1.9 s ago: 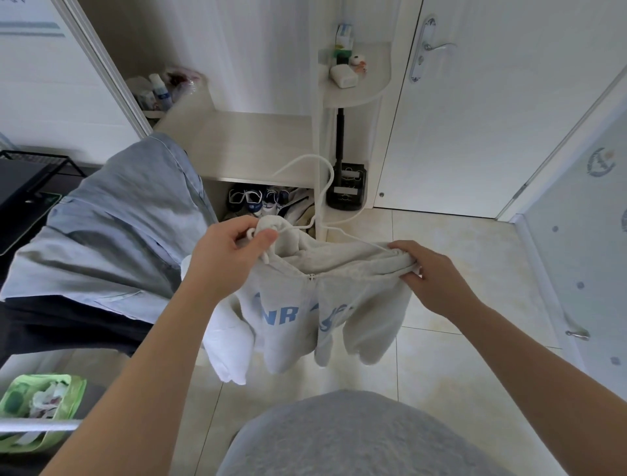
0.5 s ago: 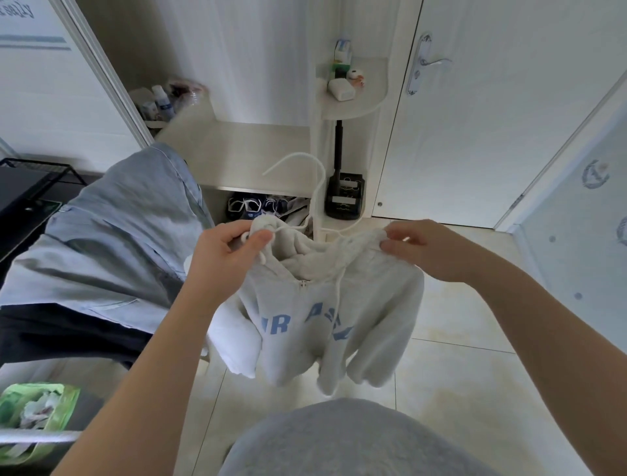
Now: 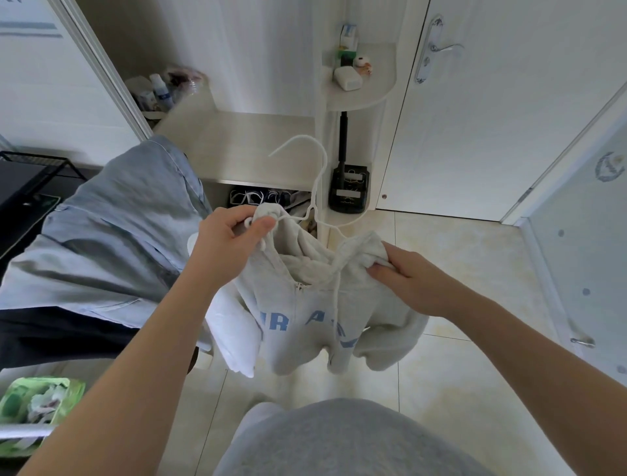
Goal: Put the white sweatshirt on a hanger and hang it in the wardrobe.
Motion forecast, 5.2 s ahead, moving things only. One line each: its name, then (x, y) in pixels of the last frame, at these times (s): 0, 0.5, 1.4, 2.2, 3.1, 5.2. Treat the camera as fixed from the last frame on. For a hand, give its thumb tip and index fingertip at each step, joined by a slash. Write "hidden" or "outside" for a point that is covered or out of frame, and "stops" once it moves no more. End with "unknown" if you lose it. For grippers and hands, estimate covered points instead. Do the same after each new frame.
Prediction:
white hooded sweatshirt with blue letters: (315, 299) (291, 240) outside outside outside outside
white wire hanger: (315, 208) (251, 134) outside outside outside outside
left hand: (271, 214)/(264, 231) (254, 179)/(257, 173) outside outside outside outside
right hand: (366, 263)/(364, 270) (308, 219)/(290, 203) outside outside outside outside

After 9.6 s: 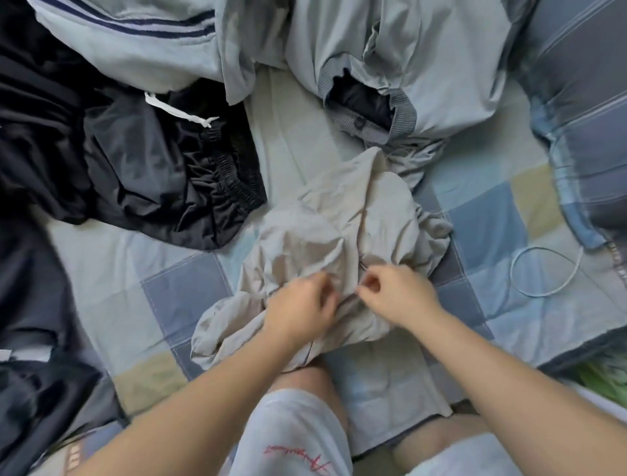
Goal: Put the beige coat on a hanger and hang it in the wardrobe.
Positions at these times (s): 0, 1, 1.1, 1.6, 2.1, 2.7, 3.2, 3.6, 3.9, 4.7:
beige coat: (333, 260) (338, 327) (348, 338) outside hidden hidden hidden hidden hidden hidden
left hand: (335, 293)/(329, 292) (355, 345)/(335, 317) (372, 365)/(361, 332) unknown
right hand: (355, 287)/(364, 286) (402, 327)/(417, 332) (435, 350)/(458, 362) unknown

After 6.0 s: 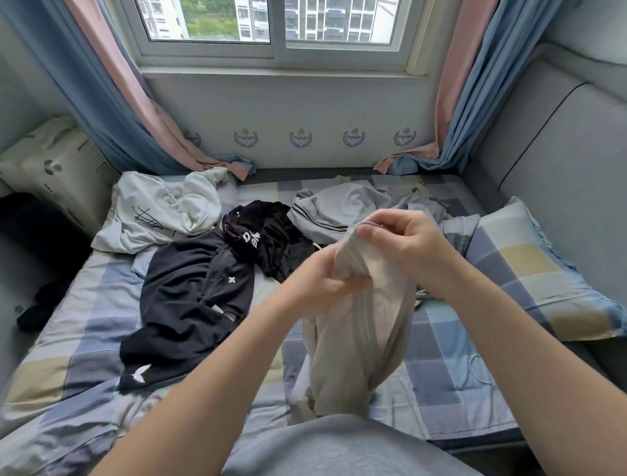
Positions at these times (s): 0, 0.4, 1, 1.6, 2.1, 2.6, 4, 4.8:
beige coat: (355, 324) (330, 318) (328, 332) (299, 324) (325, 330) (355, 332) (352, 328) (318, 346)
left hand: (369, 280)/(367, 259) (306, 216)/(300, 237) (314, 321)/(305, 334) (298, 227)/(318, 247) (274, 251)/(277, 260) (323, 262)/(331, 264) (313, 262)/(314, 268) (326, 296)/(339, 297)
right hand: (358, 230)/(354, 237) (379, 303)/(387, 305) (378, 218)/(377, 208) (325, 308)/(316, 292) (382, 294)/(399, 301) (340, 263)/(356, 264) (373, 299)/(376, 301) (342, 297)/(345, 295)

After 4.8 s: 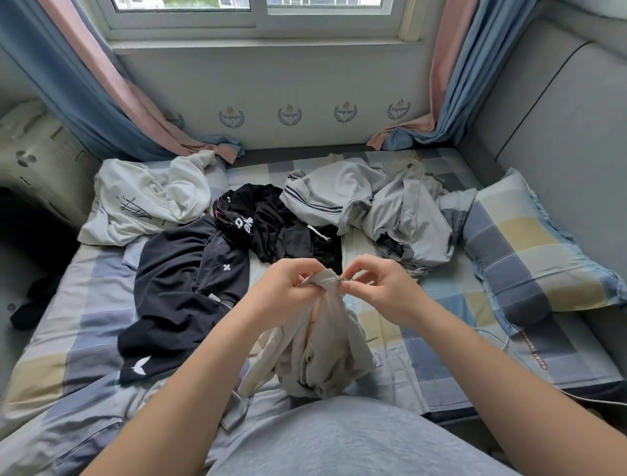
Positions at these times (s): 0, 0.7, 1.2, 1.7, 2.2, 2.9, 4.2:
beige coat: (315, 339) (324, 348) (319, 338) (310, 340) (324, 335) (324, 320) (380, 355)
left hand: (321, 287)/(335, 287) (338, 297)/(319, 303) (308, 290)/(290, 287) (274, 298)/(267, 299) (366, 294)/(358, 279) (307, 301)/(290, 306) (340, 293)/(351, 304)
right hand: (338, 286)/(342, 285) (354, 285)/(357, 293) (354, 300)/(340, 336) (365, 281)/(363, 271) (351, 231)/(356, 227) (429, 243)/(423, 237) (481, 373)/(472, 359)

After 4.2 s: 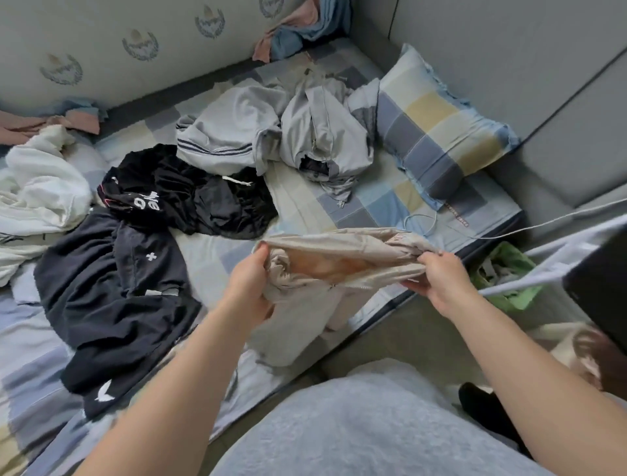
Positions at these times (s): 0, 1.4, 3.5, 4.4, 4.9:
beige coat: (328, 285) outside hidden hidden hidden
left hand: (267, 243)/(284, 250) outside unknown
right hand: (418, 260)/(409, 252) outside unknown

